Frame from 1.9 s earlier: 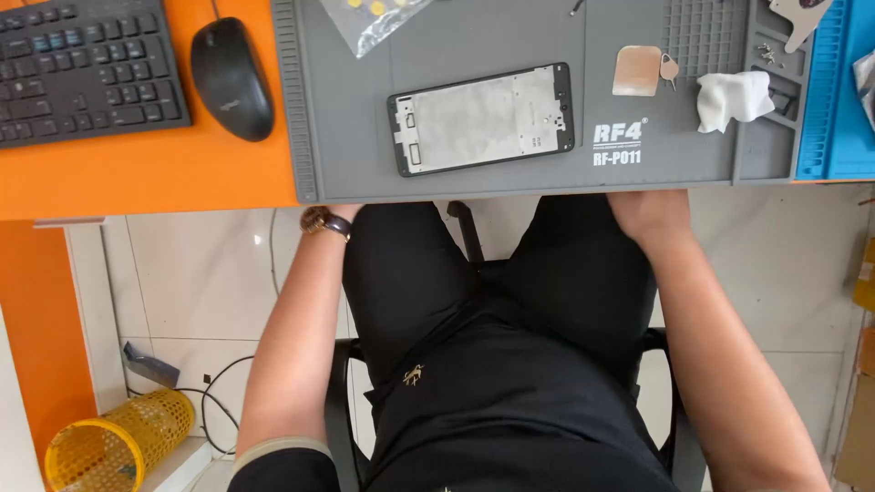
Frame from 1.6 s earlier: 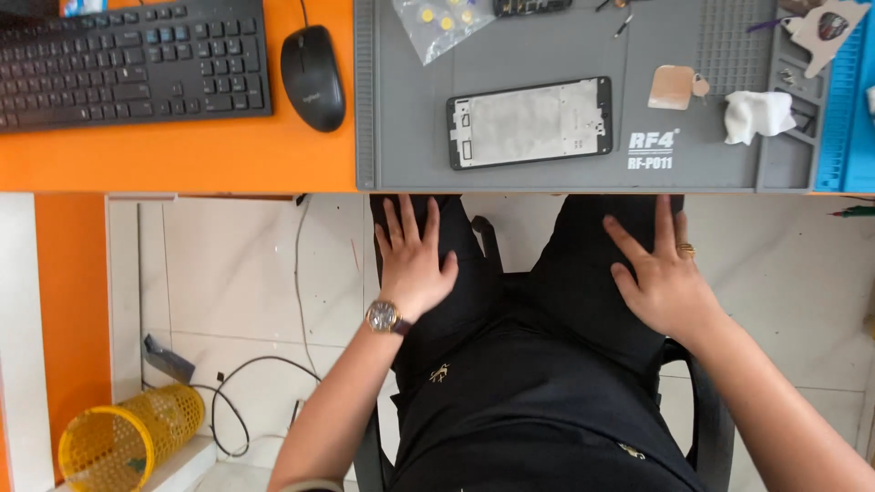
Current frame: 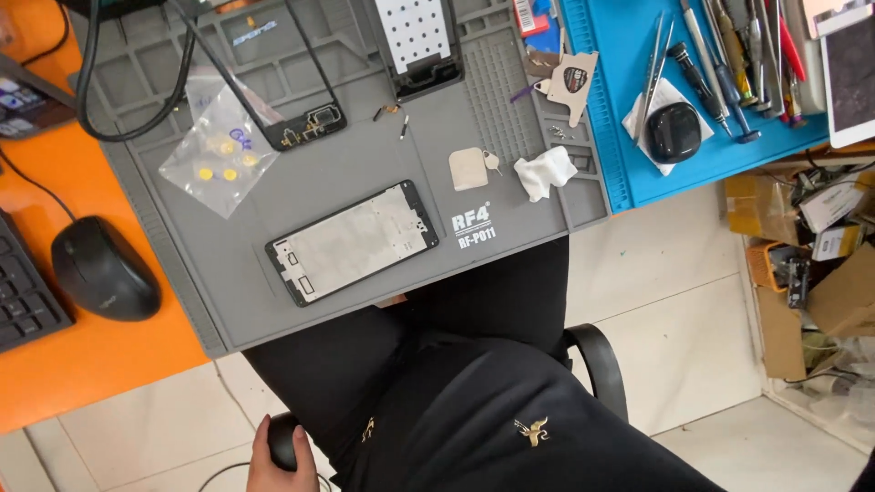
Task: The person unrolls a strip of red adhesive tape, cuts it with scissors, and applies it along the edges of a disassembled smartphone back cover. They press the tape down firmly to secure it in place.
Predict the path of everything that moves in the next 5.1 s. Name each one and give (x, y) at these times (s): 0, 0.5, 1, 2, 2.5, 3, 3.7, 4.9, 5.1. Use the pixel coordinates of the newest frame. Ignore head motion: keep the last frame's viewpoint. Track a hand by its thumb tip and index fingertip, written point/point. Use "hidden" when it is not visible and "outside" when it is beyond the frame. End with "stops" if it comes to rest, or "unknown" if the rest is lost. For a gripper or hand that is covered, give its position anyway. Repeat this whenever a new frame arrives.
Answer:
roll of red adhesive tape: hidden hidden hidden (410, 365) (396, 350) (397, 367) (399, 369) (393, 414) (394, 399)
left hand: (298, 429)/(265, 416) (297, 438)/(267, 425) (315, 437)/(306, 402) (382, 383)/(401, 370) (390, 365)/(396, 353) (397, 418)/(400, 372) (280, 417)/(377, 391) (328, 419)/(356, 403) (339, 452)/(364, 399)

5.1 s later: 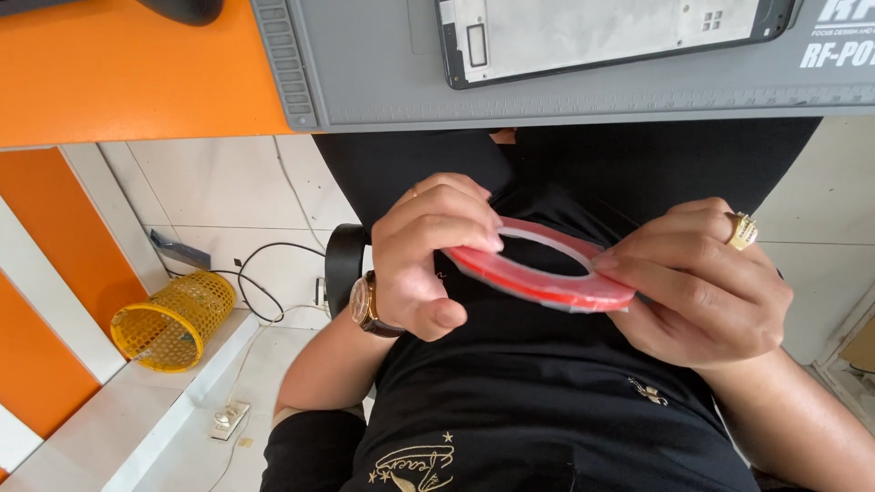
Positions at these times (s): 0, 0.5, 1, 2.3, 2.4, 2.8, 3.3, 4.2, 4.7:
roll of red adhesive tape: (539, 264) (531, 262) (529, 264) (547, 262) (547, 256) (534, 239) (528, 246) (468, 310) (460, 392)
left hand: (455, 313)/(491, 246) (525, 263)/(532, 287) (527, 275)/(536, 295) (507, 262)/(509, 259) (497, 253)/(511, 257) (496, 231)/(509, 252) (490, 238)/(515, 264) (457, 299)/(475, 309) (457, 392)/(447, 371)
right hand: (593, 282)/(610, 267) (582, 262)/(596, 254) (581, 256)/(591, 245) (607, 282)/(664, 278) (623, 276)/(663, 277) (628, 258)/(615, 245) (616, 252)/(617, 258) (783, 440)/(761, 420) (782, 394)/(759, 389)

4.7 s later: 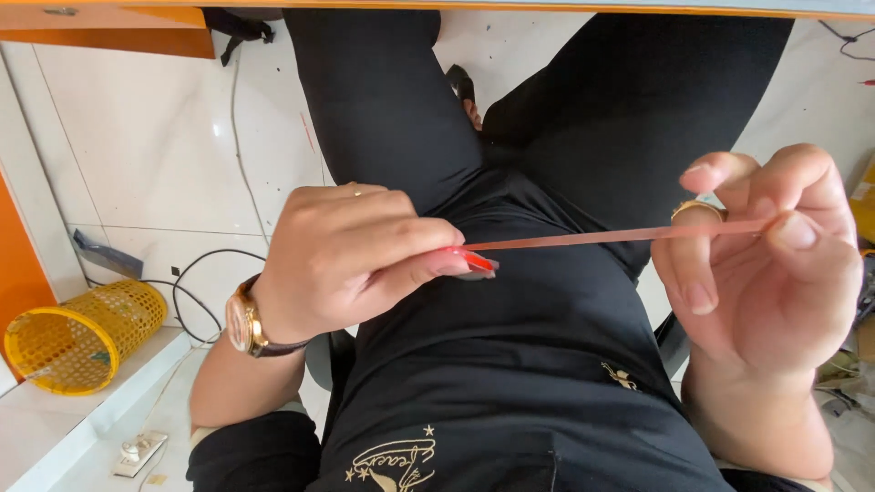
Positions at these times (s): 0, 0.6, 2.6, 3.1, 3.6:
roll of red adhesive tape: (465, 262) (468, 350) (406, 215) (413, 194) (422, 189)
left hand: (464, 258)/(452, 245) (487, 286)/(493, 305) (427, 236)/(454, 116) (428, 217)/(442, 99) (439, 213)/(463, 99)
right hand: (779, 224)/(757, 226) (802, 197)/outside unknown

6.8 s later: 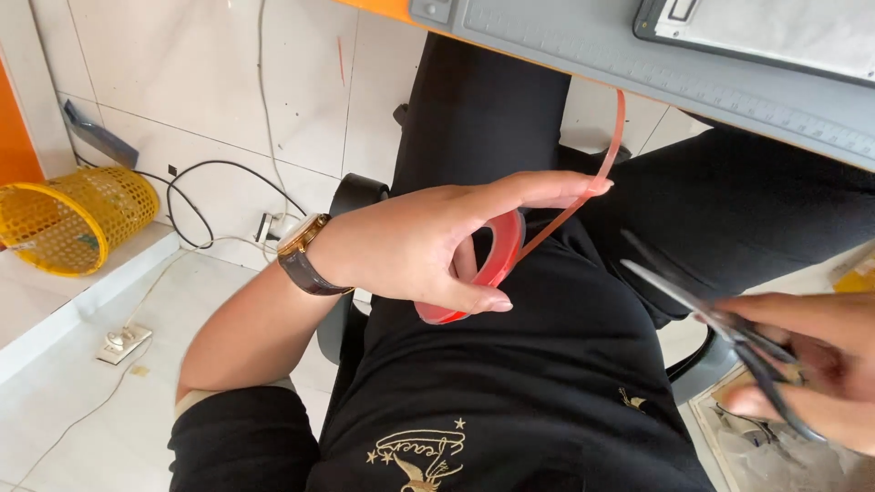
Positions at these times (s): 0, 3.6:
roll of red adhesive tape: (476, 262) (520, 201)
left hand: (500, 309)/(591, 183) (496, 298)/(519, 205)
right hand: (718, 408)/(701, 312) (764, 251)/(737, 222)

